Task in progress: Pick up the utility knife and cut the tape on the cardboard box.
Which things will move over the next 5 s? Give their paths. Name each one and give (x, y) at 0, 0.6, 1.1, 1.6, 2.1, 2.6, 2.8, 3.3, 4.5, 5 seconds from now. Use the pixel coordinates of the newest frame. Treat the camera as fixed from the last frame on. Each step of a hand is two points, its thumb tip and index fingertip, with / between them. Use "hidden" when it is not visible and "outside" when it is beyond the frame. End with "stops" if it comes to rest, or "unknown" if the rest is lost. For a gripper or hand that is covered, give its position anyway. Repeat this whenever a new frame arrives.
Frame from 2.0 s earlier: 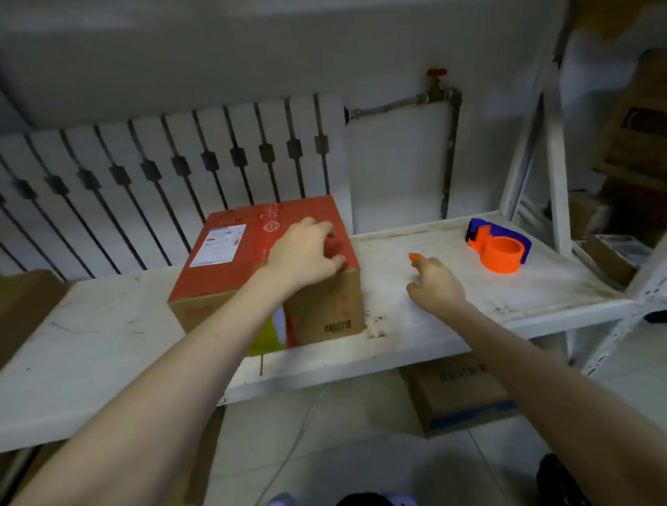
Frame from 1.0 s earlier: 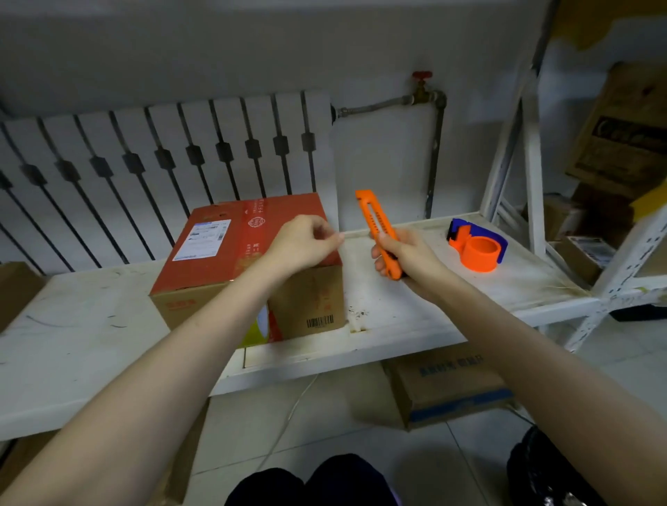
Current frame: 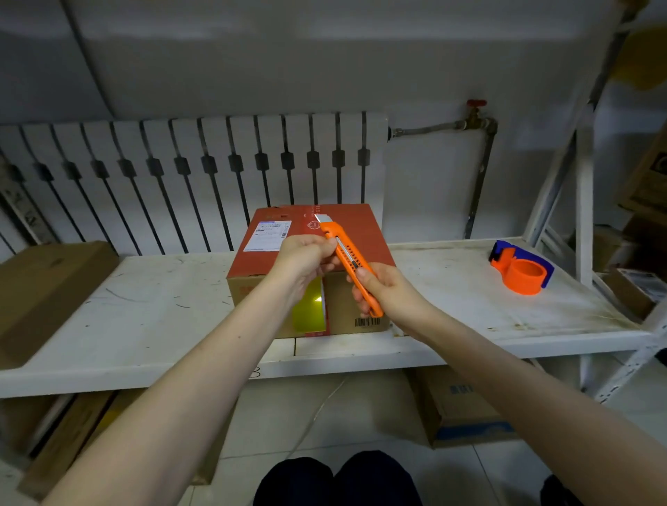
orange utility knife: (352, 265) (349, 233) (324, 255) (322, 258) (323, 258) (322, 257) (322, 257) (339, 285) (348, 252) (354, 250)
yellow tape roll: (308, 306) (308, 306) (309, 303) (306, 304) (307, 313) (307, 345) (305, 344) (303, 341) (300, 345) (278, 350)
left hand: (336, 243)/(340, 249) (303, 246)/(295, 247) (313, 279)/(316, 283) (312, 283)/(312, 305) (314, 291)/(314, 316) (316, 318)/(305, 315) (316, 325)/(311, 316) (310, 307)/(308, 310) (310, 313)/(302, 314) (299, 319)/(296, 318)
right hand: (355, 268)/(347, 280) (358, 246)/(356, 249) (334, 259)/(326, 241) (322, 266)/(327, 242) (322, 265)/(328, 241) (322, 264)/(328, 240) (322, 264)/(327, 241) (335, 289)/(350, 280) (359, 260)/(356, 248) (332, 274)/(315, 266)

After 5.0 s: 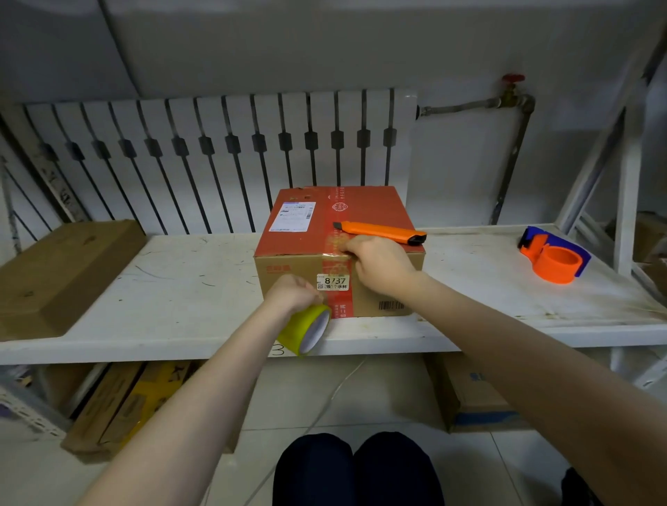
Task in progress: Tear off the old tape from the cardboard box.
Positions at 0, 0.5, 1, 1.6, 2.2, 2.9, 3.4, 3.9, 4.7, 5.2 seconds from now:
yellow tape roll: (304, 329) (296, 214) (278, 216) (274, 220) stops
left hand: (324, 300)/(322, 298) (315, 220)/(310, 204) (285, 229)/(296, 195) (315, 249)/(330, 242) (336, 259)/(333, 245) (333, 263)/(332, 245) (323, 276)/(327, 250) (322, 279)/(327, 249) (332, 263)/(329, 246) (327, 268)/(330, 243)
right hand: (359, 255)/(341, 247) (360, 256)/(343, 246) (369, 255)/(347, 247) (350, 270)/(348, 252) (346, 267)/(345, 265) (336, 264)/(338, 245) (344, 281)/(348, 251) (323, 271)/(348, 249) (343, 281)/(351, 253) (344, 269)/(354, 250)

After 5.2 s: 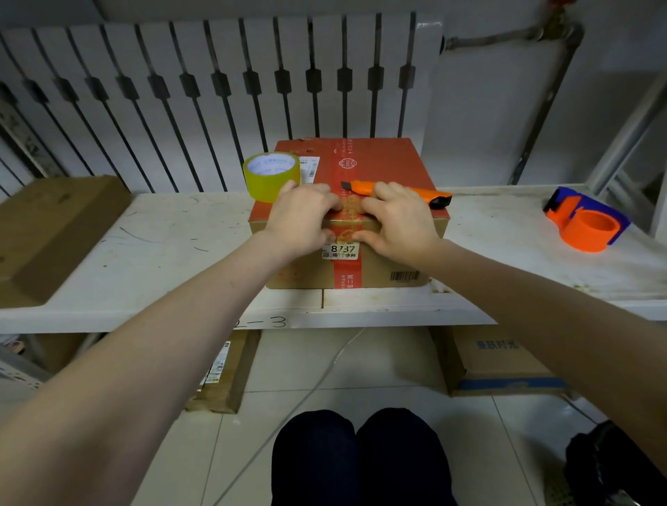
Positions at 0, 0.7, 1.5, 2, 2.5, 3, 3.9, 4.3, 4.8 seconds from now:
yellow tape roll: (272, 176) (272, 176) (272, 176) (272, 176) (272, 176) (272, 176) (272, 176) (272, 176) (296, 164)
left hand: (335, 234)/(337, 205) (336, 221)/(339, 207) (334, 227)/(338, 205) (342, 232)/(336, 207) (343, 242)/(336, 201) (340, 225)/(338, 202) (336, 220)/(339, 202) (326, 189)/(331, 161) (299, 180)/(301, 170)
right hand: (354, 236)/(366, 213) (346, 222)/(361, 214) (346, 249)/(367, 216) (361, 257)/(370, 218) (349, 241)/(351, 209) (347, 246)/(353, 210) (352, 237)/(348, 206) (350, 230)/(348, 208) (368, 216)/(342, 209)

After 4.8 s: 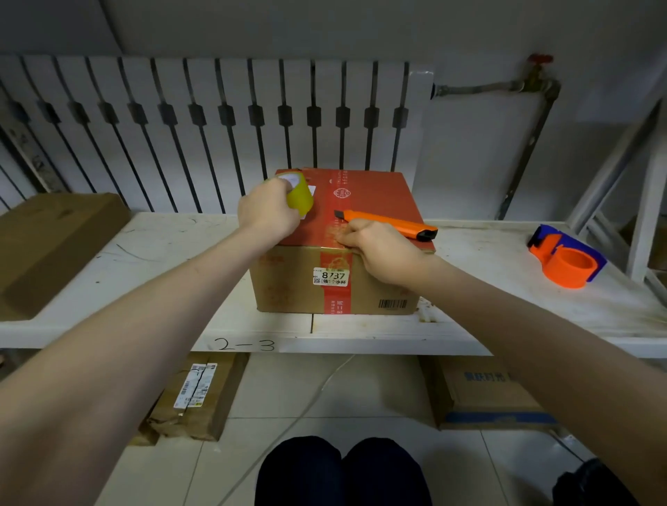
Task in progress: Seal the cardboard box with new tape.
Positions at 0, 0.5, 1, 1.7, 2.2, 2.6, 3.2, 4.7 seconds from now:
yellow tape roll: (292, 195) (349, 203) (364, 229) (376, 280) (378, 293) (376, 310) (381, 314) (391, 302)
left hand: (294, 209)/(297, 200) (350, 225)/(350, 205) (367, 250)/(369, 238) (387, 294)/(369, 300) (383, 304)/(377, 313) (382, 318)/(378, 325) (391, 318)/(386, 330) (401, 313)/(387, 321)
right hand: (358, 246)/(334, 238) (386, 193)/(393, 164) (367, 233)/(384, 190) (390, 278)/(393, 251) (398, 293)/(403, 273) (399, 305)/(403, 293) (399, 305)/(408, 291) (407, 302)/(422, 277)

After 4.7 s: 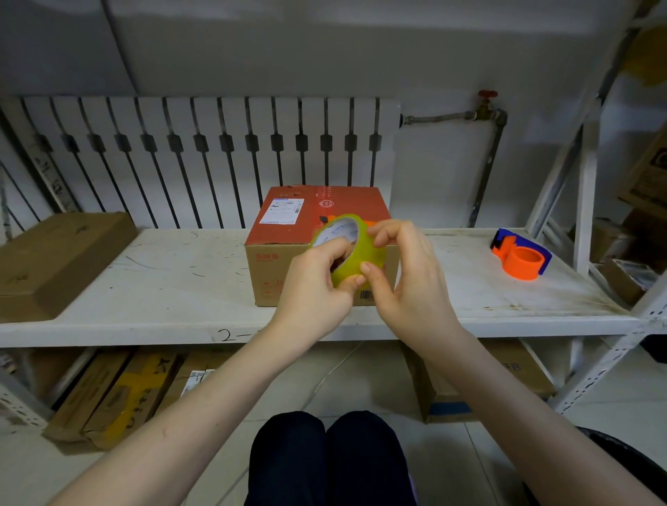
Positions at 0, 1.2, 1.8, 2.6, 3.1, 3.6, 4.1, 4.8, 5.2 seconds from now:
yellow tape roll: (348, 250) (347, 256) (350, 263) (354, 276) (336, 267) (339, 283) (349, 291) (345, 276) (359, 289)
left hand: (364, 275)/(352, 276) (363, 281)/(346, 284) (364, 288)/(344, 287) (366, 302)/(350, 299) (351, 270)/(339, 271) (353, 274)/(352, 272) (359, 296)/(363, 275) (361, 277)/(346, 271) (348, 289)/(350, 284)
right hand: (367, 264)/(375, 244) (363, 267)/(370, 233) (364, 272)/(367, 251) (377, 255)/(377, 257) (367, 249)/(365, 256) (361, 230)/(357, 235) (354, 249)/(350, 232) (385, 254)/(383, 254) (416, 238)/(414, 238)

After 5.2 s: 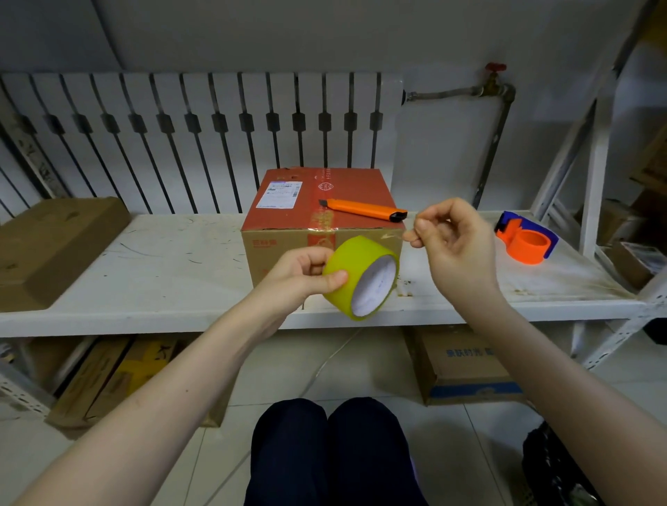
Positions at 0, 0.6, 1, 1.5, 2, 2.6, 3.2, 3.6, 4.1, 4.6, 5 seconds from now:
yellow tape roll: (362, 278) (329, 283) (341, 298) (353, 316) (340, 308) (350, 296) (366, 296) (370, 293) (375, 290) (388, 296) (397, 294)
left hand: (350, 277)/(353, 271) (340, 280)/(328, 284) (350, 283)/(341, 279) (358, 254)/(352, 240) (350, 238)/(348, 237) (345, 219)/(341, 218) (355, 241)/(354, 254) (374, 279)/(370, 289) (375, 284)/(370, 290) (377, 290)/(379, 294) (367, 297)/(373, 296)
right hand: (422, 222)/(421, 222) (419, 216)/(413, 213) (381, 210)/(376, 202) (353, 218)/(346, 214) (363, 200)/(391, 144) (346, 290)/(340, 292) (362, 316)/(373, 260) (366, 319)/(384, 254) (374, 319)/(375, 274) (381, 318)/(376, 275) (387, 317)/(387, 274)

